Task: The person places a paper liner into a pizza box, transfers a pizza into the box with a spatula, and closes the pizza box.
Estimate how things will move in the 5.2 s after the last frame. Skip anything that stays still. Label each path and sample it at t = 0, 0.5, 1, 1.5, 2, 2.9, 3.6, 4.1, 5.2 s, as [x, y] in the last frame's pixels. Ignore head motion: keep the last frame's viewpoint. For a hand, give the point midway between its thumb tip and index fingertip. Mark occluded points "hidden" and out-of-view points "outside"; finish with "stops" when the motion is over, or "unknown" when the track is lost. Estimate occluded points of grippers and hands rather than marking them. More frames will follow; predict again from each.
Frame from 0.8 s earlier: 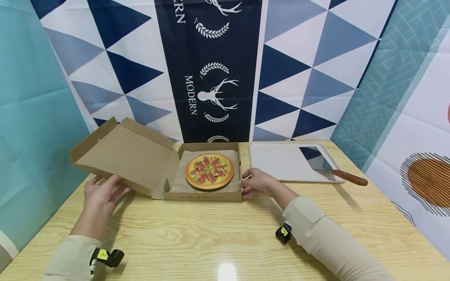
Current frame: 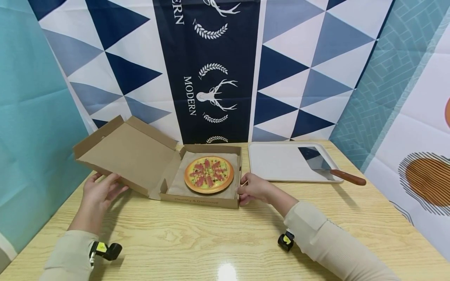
left hand: [120, 171] [120, 169] [120, 169] [121, 170] [121, 169] [121, 167] [124, 164] [125, 163] [128, 158]
right hand: [245, 188] [244, 190] [248, 186] [254, 163] [251, 153] [249, 152] [251, 157] [251, 161] [252, 168]

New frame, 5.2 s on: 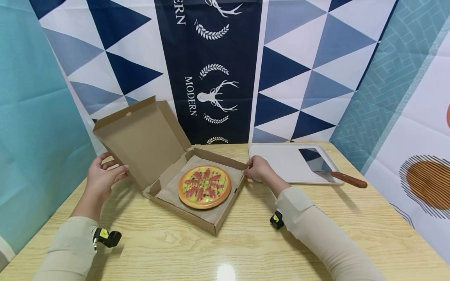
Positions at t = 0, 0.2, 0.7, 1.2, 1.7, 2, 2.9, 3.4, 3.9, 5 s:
cardboard pizza box: [173, 167] [173, 167] [174, 167] [176, 167] [178, 166] [181, 166] [188, 166] [192, 165] [194, 164] [202, 163]
left hand: [127, 159] [128, 158] [130, 157] [134, 154] [138, 151] [141, 150] [150, 145] [156, 141] [160, 140] [168, 137]
right hand: [253, 169] [253, 171] [254, 174] [255, 177] [253, 177] [254, 179] [256, 184] [257, 185] stops

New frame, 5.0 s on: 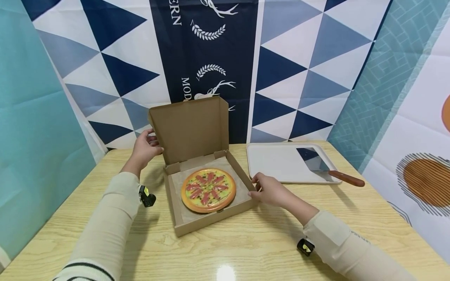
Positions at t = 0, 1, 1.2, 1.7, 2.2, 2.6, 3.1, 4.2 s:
cardboard pizza box: [200, 164] [202, 163] [203, 163] [207, 162] stops
left hand: [165, 139] [170, 136] [172, 135] [176, 134] [178, 135] [178, 136] [178, 137] [180, 132]
right hand: [258, 189] [258, 187] [258, 187] [261, 188] [261, 188] [260, 180] [256, 160] [250, 135]

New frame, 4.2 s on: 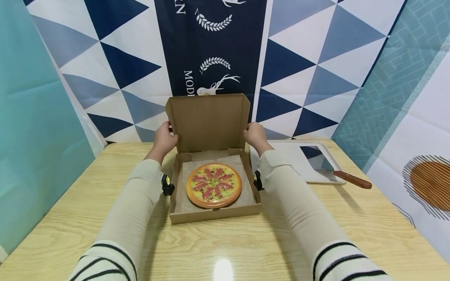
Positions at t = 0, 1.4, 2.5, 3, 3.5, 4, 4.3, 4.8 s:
left hand: [182, 128] [182, 123] [185, 120] [174, 110] [176, 115] [177, 123] [178, 124] [180, 127]
right hand: [254, 132] [253, 120] [255, 109] [259, 106] [257, 112] [256, 118] stops

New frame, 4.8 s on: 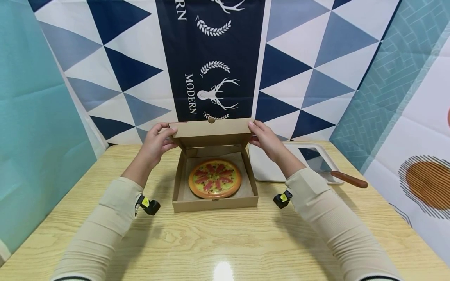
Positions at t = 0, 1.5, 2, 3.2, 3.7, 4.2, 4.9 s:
left hand: [181, 128] [185, 147] [188, 158] [192, 177] [193, 178] [200, 169] [205, 175]
right hand: [256, 123] [256, 140] [256, 151] [256, 169] [256, 170] [247, 168] [243, 175]

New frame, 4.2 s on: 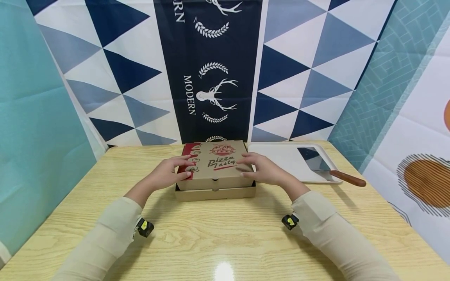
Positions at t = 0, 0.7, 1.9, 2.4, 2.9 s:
left hand: [199, 169] [204, 176] [205, 181] [205, 181] unknown
right hand: [246, 168] [243, 175] [245, 181] [245, 181] unknown

